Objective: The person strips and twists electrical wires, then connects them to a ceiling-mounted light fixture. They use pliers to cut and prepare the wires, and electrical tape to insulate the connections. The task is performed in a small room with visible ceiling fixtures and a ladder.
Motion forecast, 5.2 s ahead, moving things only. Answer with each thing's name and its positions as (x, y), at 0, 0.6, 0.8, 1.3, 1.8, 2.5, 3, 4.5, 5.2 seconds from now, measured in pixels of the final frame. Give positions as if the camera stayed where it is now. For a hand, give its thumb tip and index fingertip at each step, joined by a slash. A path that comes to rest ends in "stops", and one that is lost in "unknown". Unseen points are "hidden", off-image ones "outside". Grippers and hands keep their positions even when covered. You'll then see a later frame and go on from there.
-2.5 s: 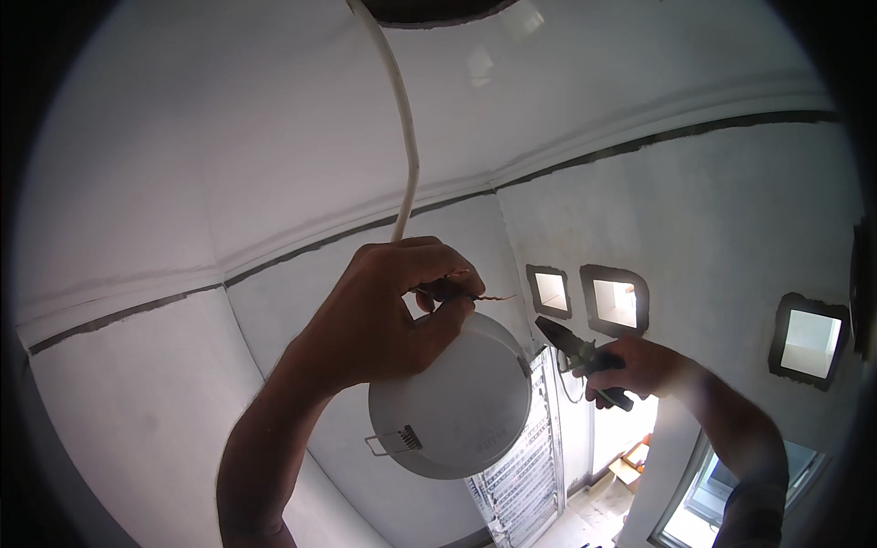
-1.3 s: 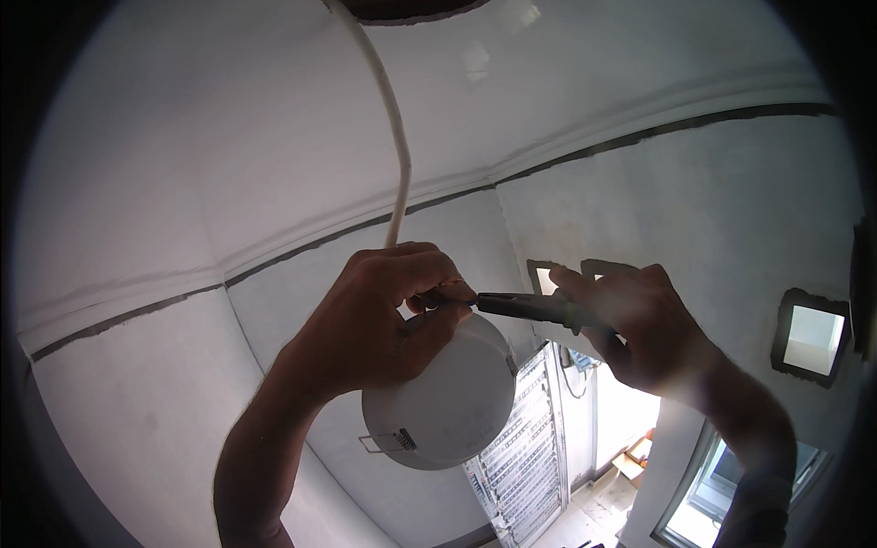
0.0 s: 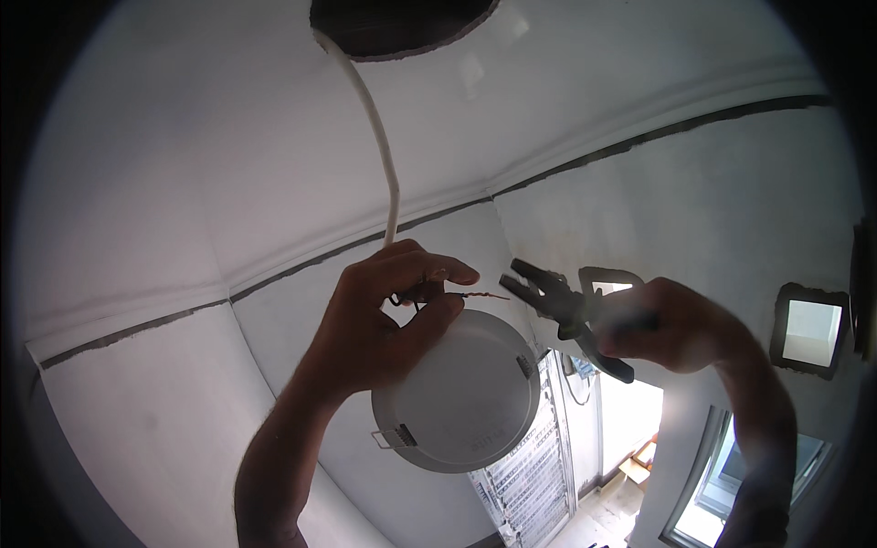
round white downlight fixture: (456, 392) (502, 368) (506, 366) (483, 395) (498, 368) (503, 367) (490, 378) (415, 388) (409, 388)
black and green pliers: (569, 310) (564, 303) (563, 301) (568, 324) (585, 286) (564, 299) (553, 299) (529, 333) (529, 348)
white electrical cable: (380, 134) (386, 123) (389, 122) (413, 119) (396, 122) (397, 121) (398, 127) (403, 152) (405, 151)
left hand: (447, 300)/(466, 286) (471, 273)/(495, 251) (474, 271)/(495, 251) (481, 313)/(500, 274) (504, 288)/(515, 255) (511, 275)/(509, 257) (502, 270)/(501, 275) (447, 325)/(437, 323) (443, 330)/(435, 327)
right hand: (600, 340)/(590, 334) (579, 334)/(574, 276) (574, 333)/(576, 273) (590, 365)/(570, 362) (589, 332)/(578, 281) (572, 336)/(574, 279) (555, 330)/(555, 292) (549, 367)/(566, 369) (543, 380)/(548, 382)

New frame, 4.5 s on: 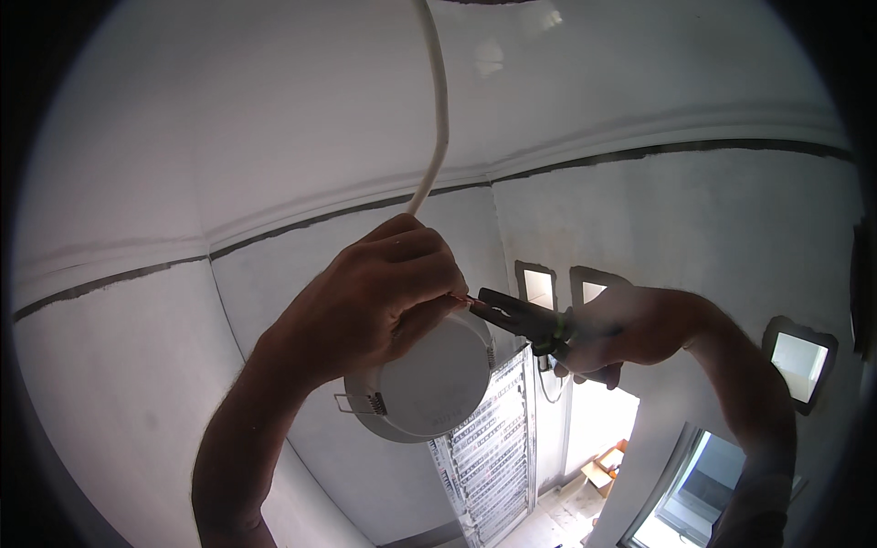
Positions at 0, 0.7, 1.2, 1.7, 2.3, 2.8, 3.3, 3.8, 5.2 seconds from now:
round white downlight fixture: (419, 378) (412, 377) (412, 382) (427, 375) (451, 362) (461, 367) (453, 369) (463, 360) (504, 349)
black and green pliers: (543, 326) (541, 342) (547, 356) (549, 333) (562, 319) (574, 319) (565, 318) (570, 326) (557, 274)
white electrical cable: (441, 103) (444, 103) (445, 103) (437, 110) (445, 89) (439, 80) (444, 87) (442, 91) (435, 75)
left hand: (462, 308)/(454, 304) (457, 313)/(450, 309) (456, 319)/(456, 315) (460, 301)/(461, 299) (467, 294)/(470, 294) (470, 287)/(484, 278) (469, 295)/(479, 291) (459, 284)/(478, 276) (486, 257)/(490, 247)
right hand: (564, 365)/(576, 368) (555, 379)/(556, 380) (560, 391)/(550, 394) (586, 392)/(569, 326) (588, 358)/(582, 342) (602, 340)/(592, 341) (592, 341)/(586, 345) (603, 349)/(589, 355) (566, 308)/(571, 276)

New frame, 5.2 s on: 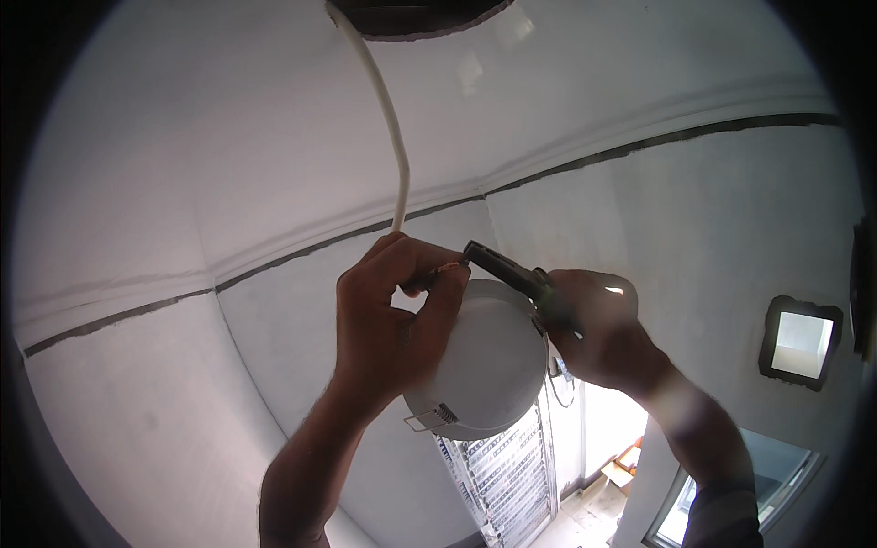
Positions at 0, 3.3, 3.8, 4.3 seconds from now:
round white downlight fixture: (478, 360) hidden (511, 422) hidden
right hand: (544, 316)/(545, 286) outside outside outside

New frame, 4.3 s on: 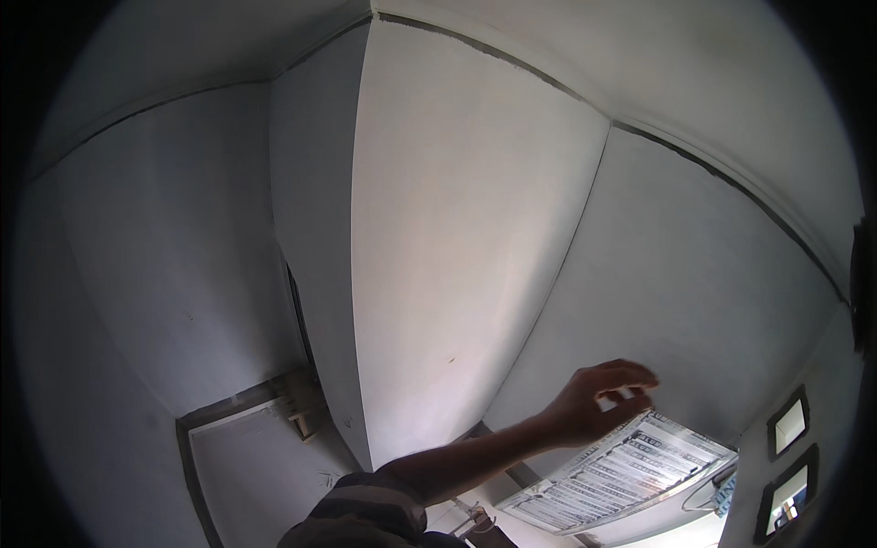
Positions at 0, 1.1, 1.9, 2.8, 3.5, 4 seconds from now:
left hand: (644, 406)/(652, 387) (479, 503)/(475, 502) (536, 538)/(526, 537) (533, 524)/(527, 529) (530, 538)/(528, 533) (528, 542)/(522, 540)
right hand: (518, 523)/(519, 518) (521, 531)/(519, 530) (528, 536)/(538, 529) (533, 545)/(533, 538) (524, 545)/(523, 538) (524, 547)/(531, 534)

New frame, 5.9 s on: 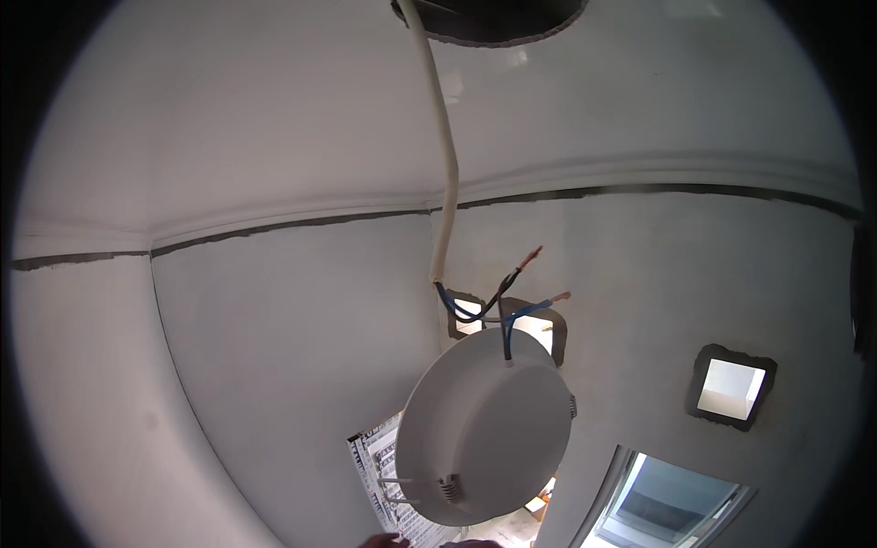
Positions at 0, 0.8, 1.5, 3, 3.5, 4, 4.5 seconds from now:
round white downlight fixture: (484, 426) (442, 373) (462, 387) (469, 381) (461, 380) (468, 376) (482, 380)
black electrical tape roll: hidden (525, 257) (498, 256) (486, 215) (506, 257) (539, 282) (551, 276)
white electrical cable: (447, 140) (448, 106) (462, 105) (477, 114) (465, 121) stops
left hand: (408, 544)/(401, 538) (464, 284)/(457, 270) (454, 297)/(447, 244) (458, 293)/(460, 283) (453, 282)/(455, 272) (459, 276)/(465, 260) (469, 274)/(473, 267)
right hand: outside/(437, 546) (509, 301)/(521, 270) (510, 305)/(499, 276) (521, 280)/(491, 242) (534, 282)/(493, 216) (555, 295)/(499, 239) (543, 298)/(511, 228)

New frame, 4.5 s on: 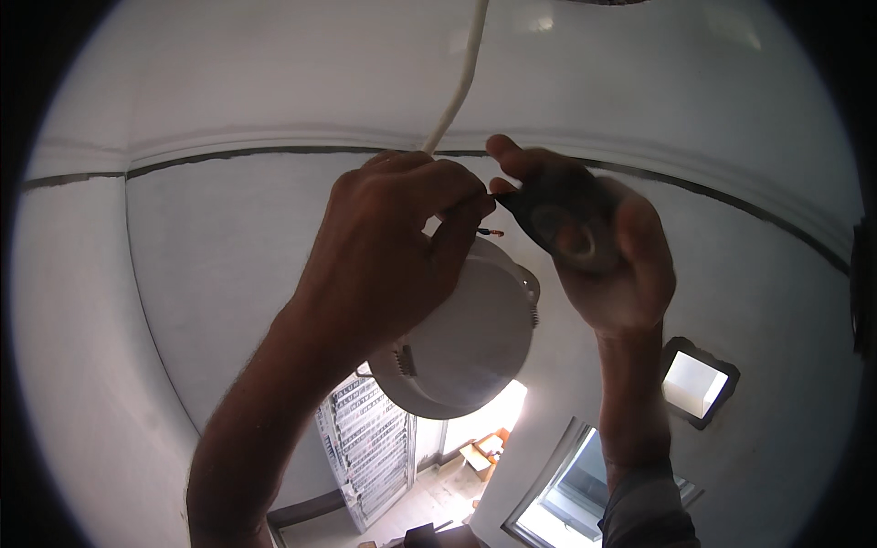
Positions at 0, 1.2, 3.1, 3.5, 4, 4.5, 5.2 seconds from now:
black electrical tape roll: (567, 219) (541, 202) (496, 139) (537, 209) (479, 142) (519, 198) (463, 135)
white electrical cable: (469, 68) (475, 72) (482, 61) (479, 62) (486, 63) (482, 72) (499, 59)
left hand: (474, 206)/(478, 199) (472, 204)/(477, 198) (483, 212)/(488, 201) (476, 191)/(470, 182) (491, 209)/(463, 173) (493, 155)/(454, 182) (491, 208)/(449, 169)
right hand: (557, 242)/(530, 162) (533, 231)/(526, 191) (525, 207)/(503, 161) (530, 241)/(528, 217) (507, 206)/(489, 158) (525, 255)/(517, 208) (519, 207)/(489, 156)

